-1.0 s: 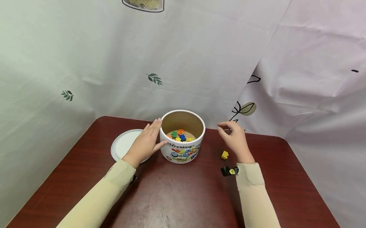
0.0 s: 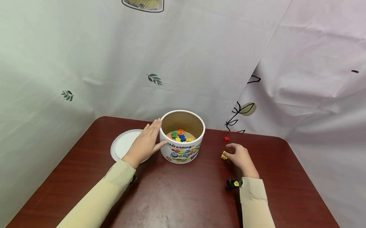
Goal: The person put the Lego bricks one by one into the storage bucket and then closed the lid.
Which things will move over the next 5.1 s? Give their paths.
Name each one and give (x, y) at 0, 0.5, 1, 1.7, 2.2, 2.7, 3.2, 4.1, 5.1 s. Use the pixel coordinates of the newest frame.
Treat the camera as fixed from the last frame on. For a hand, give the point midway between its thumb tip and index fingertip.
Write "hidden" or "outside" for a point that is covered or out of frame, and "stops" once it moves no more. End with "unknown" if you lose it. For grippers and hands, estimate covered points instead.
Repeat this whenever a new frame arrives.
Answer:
yellow toy brick: (224, 156) (225, 155) (225, 155) (225, 152) (222, 149) (218, 144) (212, 141) (193, 128) hidden
right hand: (224, 152) (225, 157) (225, 158) (225, 156) (222, 151) (217, 146) (211, 143) (192, 129) (173, 127)

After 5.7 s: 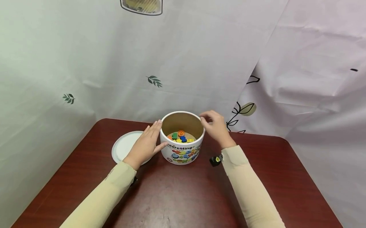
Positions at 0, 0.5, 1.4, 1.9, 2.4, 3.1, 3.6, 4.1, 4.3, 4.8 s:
red toy brick: hidden hidden (227, 138) (227, 139) (226, 138) (225, 138) (219, 133) (212, 127) (207, 125) (195, 120)
right hand: (198, 117) (223, 123) (226, 139) (226, 140) (225, 140) (225, 141) (218, 136) (210, 129) (206, 127) (193, 122)

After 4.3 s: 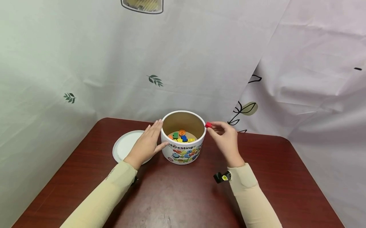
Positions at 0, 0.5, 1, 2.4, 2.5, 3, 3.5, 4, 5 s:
red toy brick: (208, 125) (196, 120) (190, 118) (193, 139) stops
round white bucket lid: (132, 148) (132, 148) (132, 148) (132, 148) (132, 148) (132, 148) (132, 148) (135, 148) (139, 148)
right hand: (207, 126) (194, 121) (188, 119) (189, 136) (185, 141) (154, 166) (143, 169) (143, 167) (147, 164)

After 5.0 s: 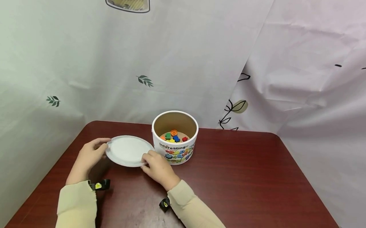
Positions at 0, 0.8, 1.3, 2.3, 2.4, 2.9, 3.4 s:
round white bucket lid: (130, 151) (136, 135) (157, 126) (175, 127) stops
left hand: (103, 142) (112, 130) (129, 129) (150, 127) (150, 127) (156, 117) (156, 120)
right hand: (139, 166) (157, 138) (180, 127) (195, 125) (194, 125) (182, 118) (179, 119)

